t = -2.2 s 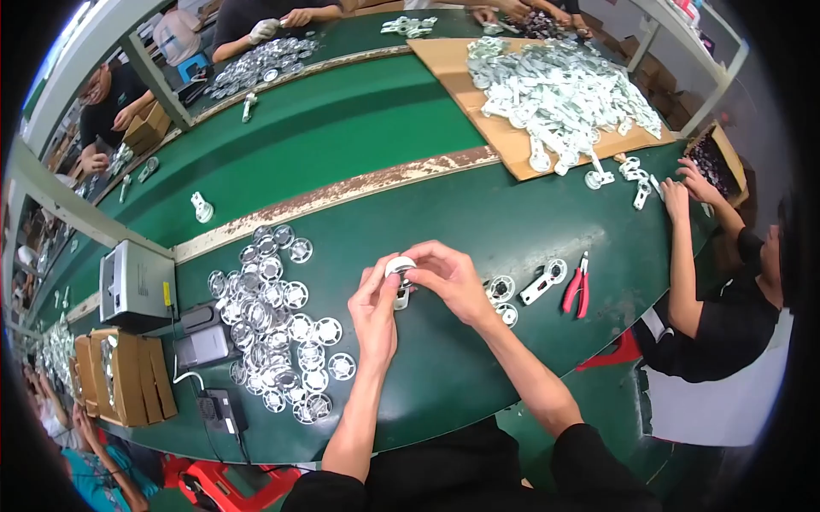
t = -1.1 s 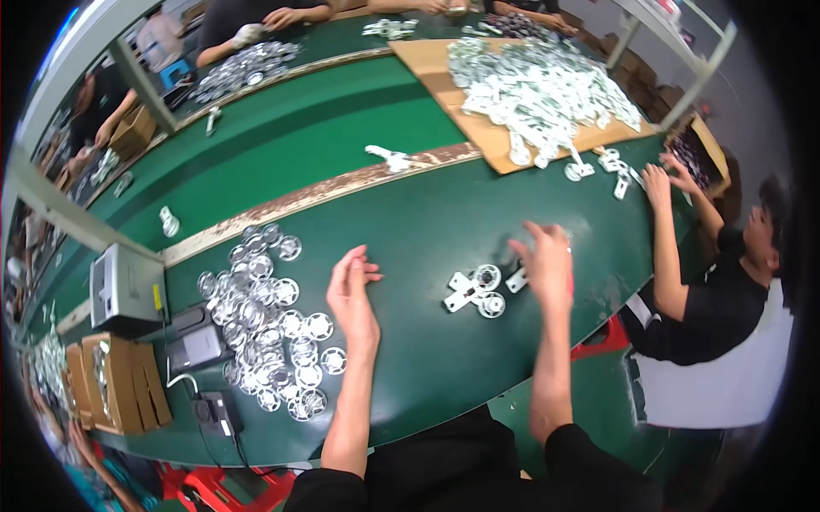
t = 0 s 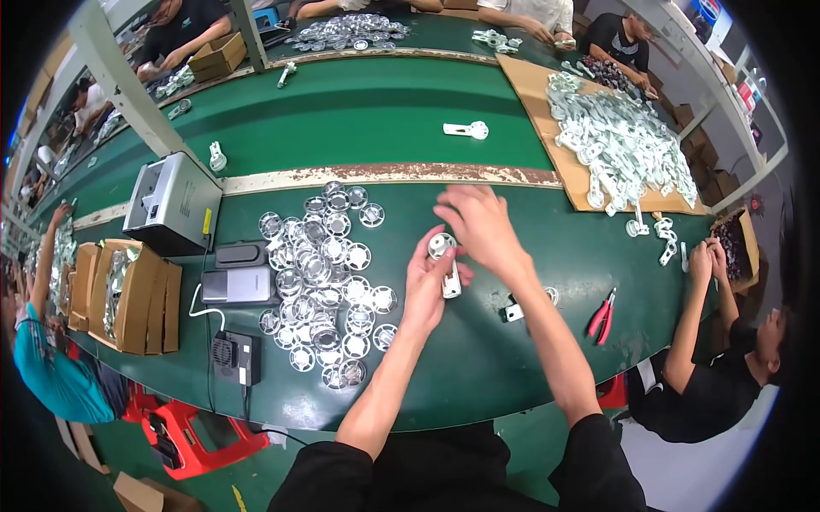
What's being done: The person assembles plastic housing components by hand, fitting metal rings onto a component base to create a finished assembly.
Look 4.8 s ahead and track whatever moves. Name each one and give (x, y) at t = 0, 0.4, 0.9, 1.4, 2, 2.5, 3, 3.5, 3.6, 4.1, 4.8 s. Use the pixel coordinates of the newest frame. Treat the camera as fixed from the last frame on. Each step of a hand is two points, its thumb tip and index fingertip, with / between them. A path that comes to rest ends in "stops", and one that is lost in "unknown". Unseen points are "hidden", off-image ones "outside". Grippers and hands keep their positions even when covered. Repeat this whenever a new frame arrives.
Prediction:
white plastic housing base: (447, 264) (449, 278) (469, 266) (481, 272) (480, 280) (475, 272) (475, 276) (478, 275) (481, 278) (485, 286) (475, 274)
shiny metal ring: hidden (394, 215) (503, 240) (482, 254) (481, 261) (470, 253) (469, 258) (472, 257) (478, 261) (484, 269) (474, 257)
left hand: (456, 249)/(450, 230) (461, 260)/(448, 236) (452, 247)/(465, 228) (462, 252)/(473, 238) (472, 260)/(481, 246) (461, 254)/(475, 244) (466, 260)/(476, 251) (463, 256)/(470, 241) (469, 261)/(477, 246) (477, 269)/(487, 253) (472, 265)/(475, 244)
right hand: (441, 215)/(439, 204) (397, 221)/(396, 207) (506, 239)/(504, 216) (485, 254)/(486, 235) (483, 259)/(481, 243) (477, 262)/(475, 246) (475, 260)/(471, 248) (475, 276)/(475, 239) (481, 281)/(479, 241) (485, 288)/(480, 251) (478, 269)/(476, 249)

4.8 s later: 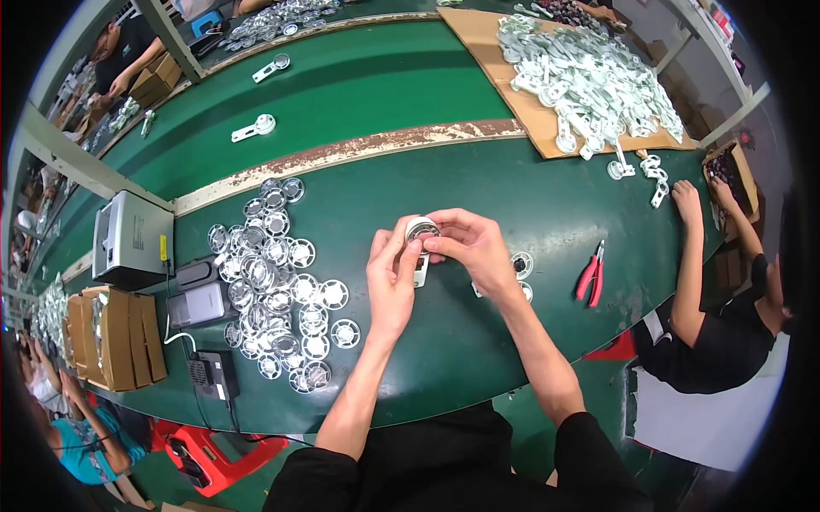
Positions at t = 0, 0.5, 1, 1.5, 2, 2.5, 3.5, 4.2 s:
white plastic housing base: (420, 253) (431, 240) (495, 269) (439, 325) (429, 311) (311, 93) stops
white plastic housing base: (507, 273) (507, 273) (507, 273) (507, 273) (507, 273) (507, 273) (408, 252) (425, 258)
shiny metal ring: (422, 232) (432, 235) (494, 254) (458, 273) (426, 288) (348, 84) stops
left hand: (420, 241)/(421, 217) (423, 245)/(418, 214) (466, 275)/(467, 238) (393, 246)/(426, 235) (375, 233)/(393, 209) (388, 231)/(397, 216) (426, 226)/(416, 197) (412, 228)/(432, 209)
right hand: (429, 244)/(426, 222) (433, 241)/(427, 216) (491, 196)/(467, 234) (425, 244)/(415, 281) (436, 214)/(419, 267) (439, 129)/(440, 122) (311, 257)/(308, 237) (472, 204)/(466, 181)

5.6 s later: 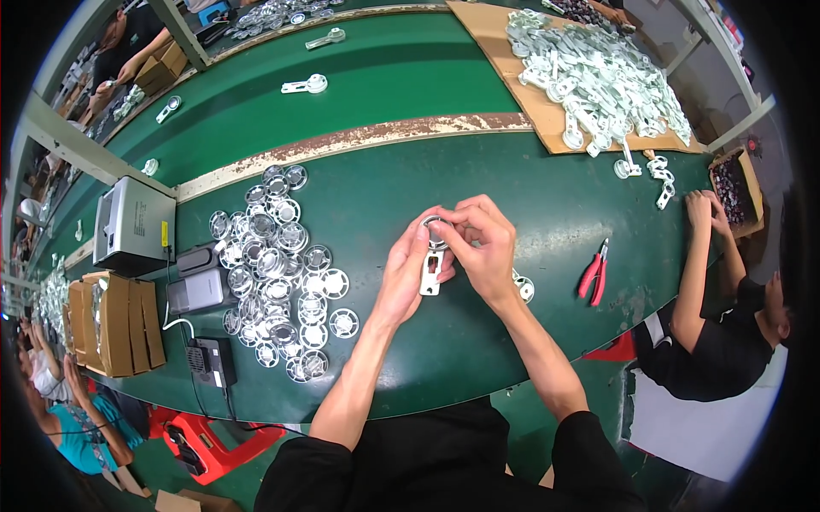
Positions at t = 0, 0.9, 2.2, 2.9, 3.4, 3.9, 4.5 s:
white plastic housing base: (433, 257) (425, 258) (432, 237) (473, 254) (405, 118) (295, 61) (295, 61)
white plastic housing base: (520, 284) (520, 284) (520, 284) (520, 284) (520, 284) (464, 247) (437, 239)
shiny metal ring: (436, 232) (432, 234) (437, 231) (482, 252) (418, 108) (307, 55) (307, 55)
left hand: (421, 223)/(442, 209) (418, 227)/(442, 212) (429, 234)/(429, 209) (451, 255)/(454, 231) (388, 223)/(407, 210) (434, 225)/(444, 201) (456, 239)/(448, 215)
right hand: (436, 227)/(444, 217) (442, 253)/(432, 213) (444, 220)/(433, 215) (484, 200)/(468, 230) (477, 132)/(465, 130) (488, 217)/(491, 214) (320, 270)/(322, 246)

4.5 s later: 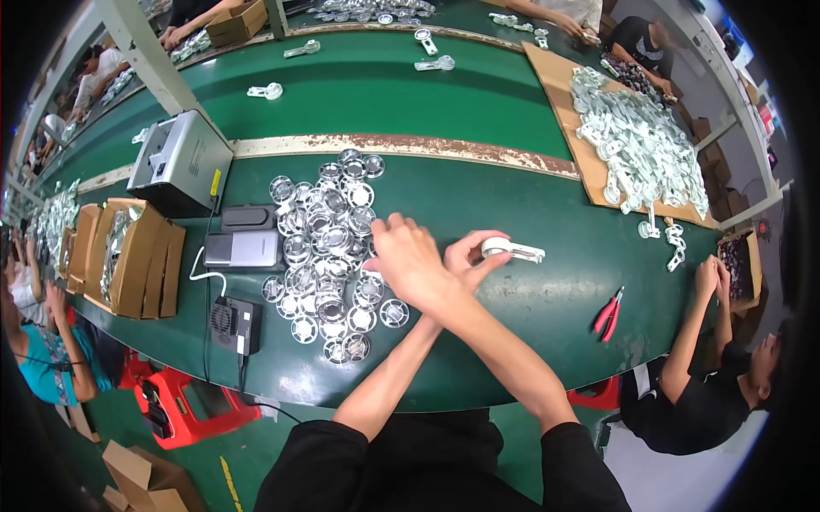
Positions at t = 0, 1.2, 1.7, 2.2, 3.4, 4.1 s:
white plastic housing base: (511, 250) (518, 248) (522, 256) (517, 255) (519, 259) (560, 270)
shiny metal ring: hidden (528, 231) (519, 238) (508, 237) (512, 240) (557, 267)
left hand: (507, 257)/(502, 235) (469, 230)/(485, 215) (473, 232)/(492, 223) (480, 239)/(490, 230) (480, 239)/(492, 230) (514, 277)/(519, 252)
right hand: (375, 259)/(383, 236) (511, 234)/(511, 223) (500, 239)/(502, 232) (488, 244)/(493, 231) (530, 221)/(497, 232) (552, 241)/(528, 255)

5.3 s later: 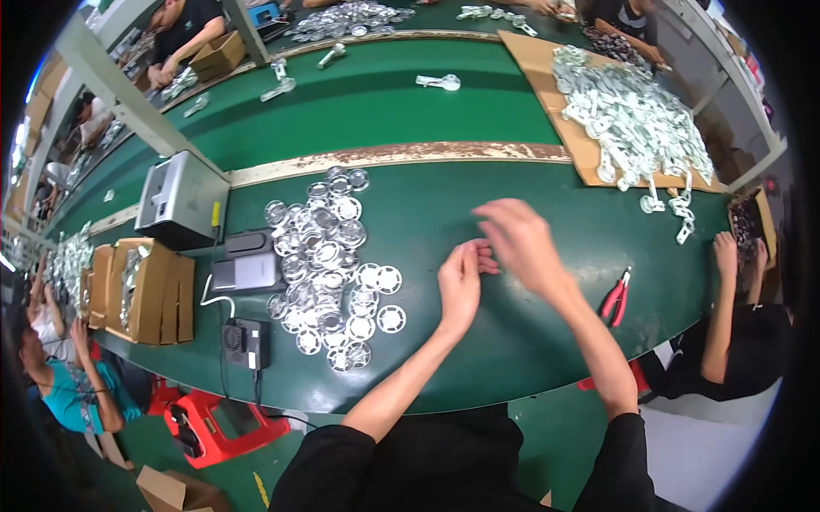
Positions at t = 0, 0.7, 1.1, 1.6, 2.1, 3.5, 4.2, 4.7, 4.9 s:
white plastic housing base: hidden hidden hidden hidden hidden (495, 261) (492, 260) (485, 283) (485, 283)
white plastic housing base: hidden hidden hidden hidden hidden (644, 197) (599, 213) (518, 230) (526, 225)
white plastic housing base: (651, 198) (651, 198) (651, 198) (651, 198) (651, 198) (634, 238) (580, 278) (537, 314) (537, 314)
left hand: (475, 245)/(486, 244) (498, 268)/(502, 262) (487, 262)/(493, 259) (489, 259)/(496, 260) (488, 261)/(494, 261) (481, 254)/(484, 238) (478, 255)/(483, 242) (484, 258)/(488, 241) (487, 256)/(491, 240)
right hand: (490, 227)/(484, 213) (344, 233)/(339, 216) (429, 237)/(431, 207) (664, 221)/(672, 212) (660, 225)/(666, 221) (628, 205)/(645, 187) (576, 233)/(591, 224) (540, 238)/(540, 223) (523, 231)/(528, 207)

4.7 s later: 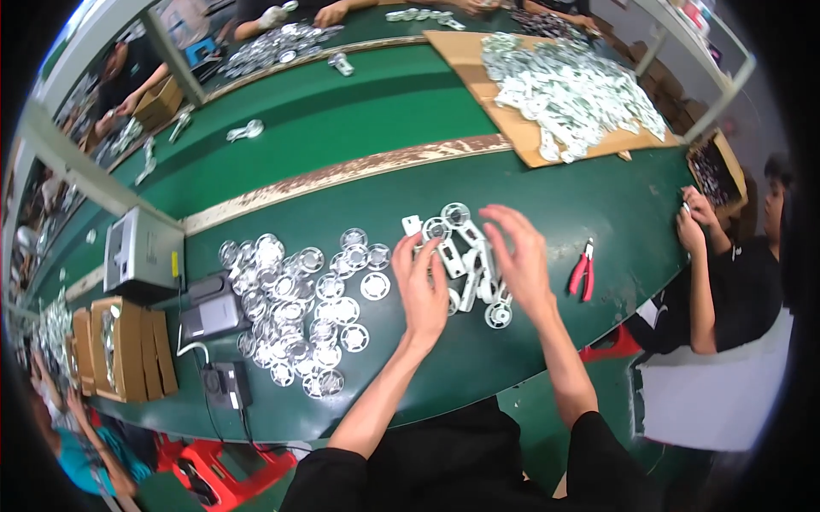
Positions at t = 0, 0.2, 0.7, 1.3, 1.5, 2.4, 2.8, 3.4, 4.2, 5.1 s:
white plastic housing base: (442, 246) (447, 245) (415, 246) (423, 247) (426, 248) (424, 258) (428, 264) (423, 260) stops
shiny metal ring: hidden hidden (355, 240) (353, 243) (414, 176) (427, 237) (431, 241) (419, 240) stops
white plastic housing base: (464, 225) (473, 218) (473, 228) (474, 240) stops
left hand: (435, 259)/(436, 241) (438, 257)/(439, 240) (412, 240)/(396, 216) (425, 243)/(419, 217) (419, 237)/(415, 209) (402, 239)/(418, 218) (419, 246)/(422, 223) (408, 242)/(426, 224) (412, 245)/(419, 224) (405, 246)/(410, 229)
right hand: (487, 229)/(485, 213) (471, 225)/(473, 199) (431, 241)/(423, 219) (368, 253)/(352, 234) (416, 192)/(406, 158) (439, 231)/(436, 220) (437, 237)/(432, 227) (432, 242)/(427, 221) (430, 243)/(422, 224) (420, 258)/(416, 231)

